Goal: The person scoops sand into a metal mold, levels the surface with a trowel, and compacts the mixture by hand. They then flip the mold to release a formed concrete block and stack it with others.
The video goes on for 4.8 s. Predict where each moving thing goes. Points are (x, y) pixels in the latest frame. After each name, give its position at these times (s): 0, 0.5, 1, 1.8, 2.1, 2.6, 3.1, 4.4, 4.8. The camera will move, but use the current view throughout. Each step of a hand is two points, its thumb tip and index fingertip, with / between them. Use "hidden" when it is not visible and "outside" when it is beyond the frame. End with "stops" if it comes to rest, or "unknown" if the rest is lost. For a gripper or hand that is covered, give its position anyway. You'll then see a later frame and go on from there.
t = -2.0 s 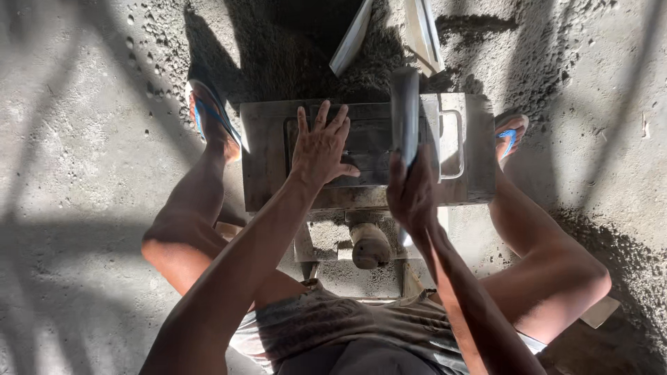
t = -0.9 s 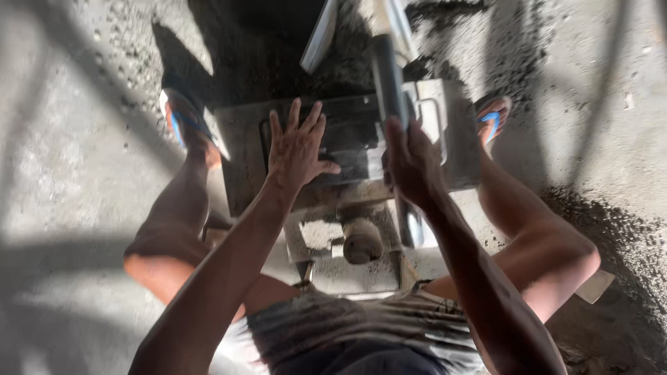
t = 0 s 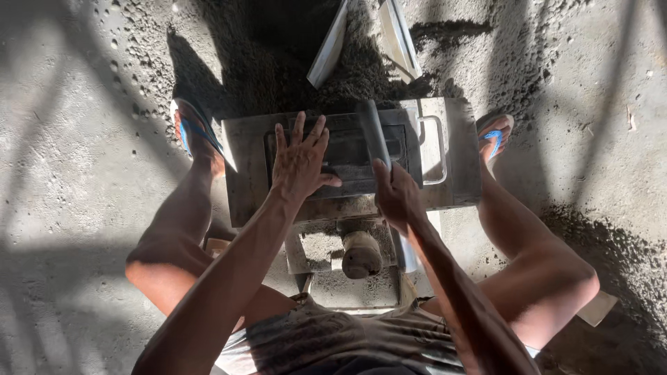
metal pipe: (387, 177) (379, 190) (466, 156) (466, 150) stops
metal mold with handles: (352, 154) (352, 154) (352, 160) (353, 177) (351, 129) (380, 270) (373, 260) (363, 241) (362, 245)
dark mold lid with raised strip: (349, 153) (349, 153) (349, 153) (353, 176) (350, 126) (378, 275) (372, 267) (366, 275) (366, 275)
left hand: (343, 189)/(327, 138) (343, 186)/(327, 135) (269, 131)/(272, 146) (268, 160)/(275, 177) (281, 80)/(279, 96) (298, 237)/(304, 255) (290, 238)/(294, 258) (297, 232)/(302, 249) (303, 249)/(307, 251)
right hand: (378, 166)/(376, 191) (371, 175)/(371, 200) (456, 148)/(467, 152) (413, 128)/(419, 148) (431, 111)/(424, 116) (462, 238)/(457, 242) (452, 225)/(442, 234) (439, 231)/(426, 245) (425, 235)/(426, 233)

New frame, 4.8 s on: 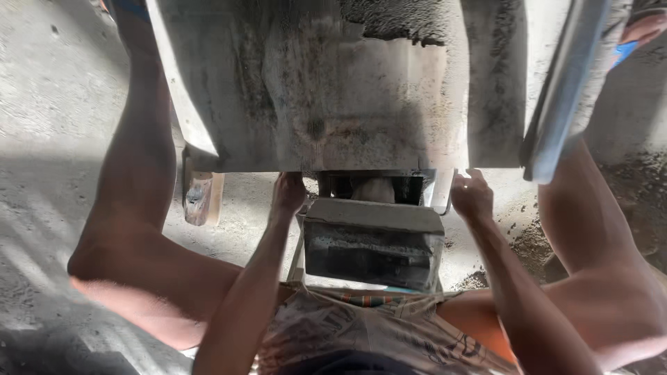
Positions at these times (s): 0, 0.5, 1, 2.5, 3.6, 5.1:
dark mold lid with raised strip: (370, 253) (378, 258) (345, 226) (213, 119) stops
concrete block: (373, 217) (373, 217) (373, 217) (374, 225) hidden outside
left hand: (298, 183)/(304, 182) (406, 325)/(400, 269) (372, 271)/(363, 225) (276, 178)/(317, 182) unknown
right hand: (459, 186)/(461, 180) (451, 328)/(465, 290) (407, 306)/(418, 261) (464, 193)/(432, 192) unknown

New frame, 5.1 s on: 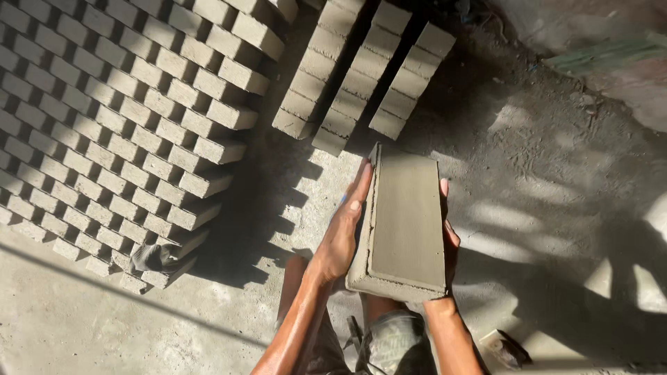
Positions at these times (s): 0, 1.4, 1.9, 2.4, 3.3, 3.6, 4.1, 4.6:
flat black base plate: hidden hidden hidden (347, 209) outside outside outside outside
concrete block: (401, 224) (381, 147) (386, 154) (381, 135) (381, 135) hidden hidden hidden
left hand: (360, 211)/(373, 171) (358, 126)/(361, 126) (326, 187)/(320, 184) (341, 174)/(345, 170) outside outside outside outside
right hand: (445, 223)/(438, 196) (413, 165)/(401, 162) (396, 166)/(394, 162) (377, 205)/(374, 195) outside outside outside outside

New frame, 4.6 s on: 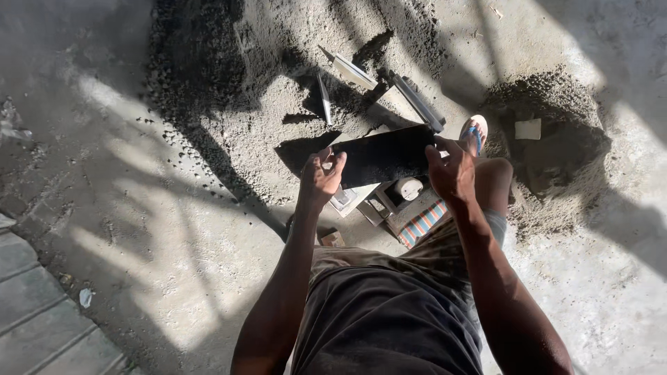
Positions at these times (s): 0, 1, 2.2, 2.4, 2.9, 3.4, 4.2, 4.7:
metal mold with handles: (401, 196) (401, 196) (401, 196) (401, 196) (407, 200) (400, 174) (376, 151) (376, 151)
flat black base plate: (384, 157) (368, 120) (373, 150) (373, 150) (373, 150) (373, 150) hidden hidden
metal scraper blade: (324, 99) (324, 99) (324, 99) (324, 99) (324, 99) (324, 99) (326, 99) (247, 42)
metal scraper blade: (351, 70) (351, 70) (351, 70) (351, 70) (351, 70) (351, 70) (351, 75) outside
left hand: (344, 162)/(333, 159) (367, 127)/(346, 132) (384, 182)/(386, 188) (392, 201)/(393, 201) (372, 207)/(374, 213) (355, 194)/(362, 198) (328, 112)/(317, 115) (249, 55)/(246, 61)
right hand: (431, 154)/(437, 145) (386, 116)/(385, 104) (422, 144)/(426, 146) (437, 175)/(429, 169) (432, 172)/(432, 169) (430, 132)/(428, 140) (366, 86)/(367, 75) outside

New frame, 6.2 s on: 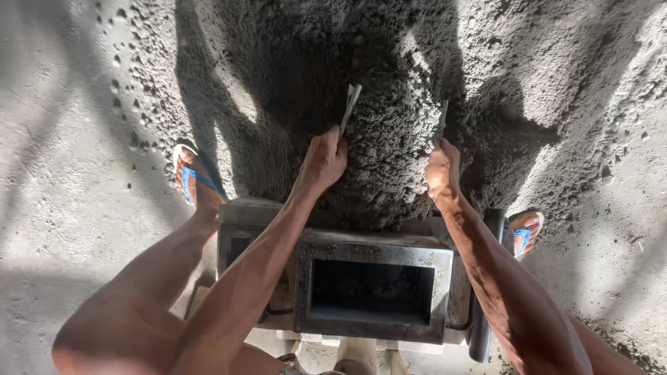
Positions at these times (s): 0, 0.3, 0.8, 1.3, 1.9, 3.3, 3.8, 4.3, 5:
metal scraper blade: (347, 120) (343, 139) (341, 228) (374, 269) (301, 189) (372, 318) (320, 273) (330, 272) (242, 297)
metal scraper blade: (441, 130) (464, 144) (495, 280) (420, 317) (390, 212) outside (425, 290) (443, 310) (527, 346)
left hand: (345, 146)/(340, 159) (338, 176)/(336, 161) (336, 255)/(333, 234) (355, 277)/(357, 260) (306, 215)/(288, 191) (340, 328)/(368, 299) (307, 312)/(311, 276) (329, 329)/(326, 295) (244, 336)/(239, 306)
right hand: (437, 149)/(430, 147) (454, 162)/(445, 164) (469, 296)/(455, 283) (458, 364)/(424, 322) (420, 215)/(408, 205) outside (455, 332)/(434, 313) (450, 374)/(437, 345) (521, 374)/outside

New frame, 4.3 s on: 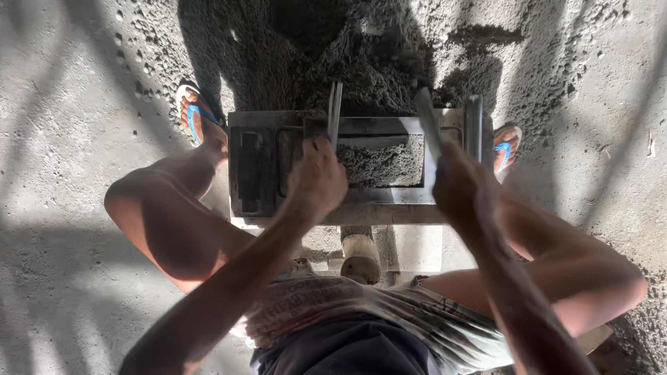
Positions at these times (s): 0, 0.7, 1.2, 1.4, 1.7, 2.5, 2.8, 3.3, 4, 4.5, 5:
metal pipe: (473, 146) (473, 146) (473, 146) (473, 146) (473, 146) (473, 146) (473, 146) (473, 146) (474, 159) (515, 145) (404, 216)
metal scraper blade: (333, 125) (258, 151) (329, 25) (359, 23) (345, 45) stops
metal scraper blade: (429, 130) (504, 181) (438, 26) (417, 34) (421, 54) stops
wooden tamper block: hidden hidden hidden hidden hidden (183, 266) (187, 266) (44, 198) (409, 144) (393, 150) (353, 161)
left hand: (336, 178)/(331, 154) (262, 185)/(256, 160) (324, 30)/(320, 32) (352, 51)/(342, 37) (288, 109)/(282, 116) (168, 215)/(161, 205) (224, 262)/(207, 251) (72, 173)/(96, 161) (428, 175)/(415, 136) (417, 182)/(406, 147) (346, 194)/(335, 132)
right hand: (440, 178)/(427, 160) (501, 198)/(504, 220) (444, 42)/(452, 31) (424, 61)/(437, 42) (473, 141)/(467, 138) (132, 182)/(133, 177) (133, 245)/(138, 238) (239, 110)/(235, 95) (461, 145)/(484, 144) (528, 128)/(508, 138) (390, 182)/(386, 195)

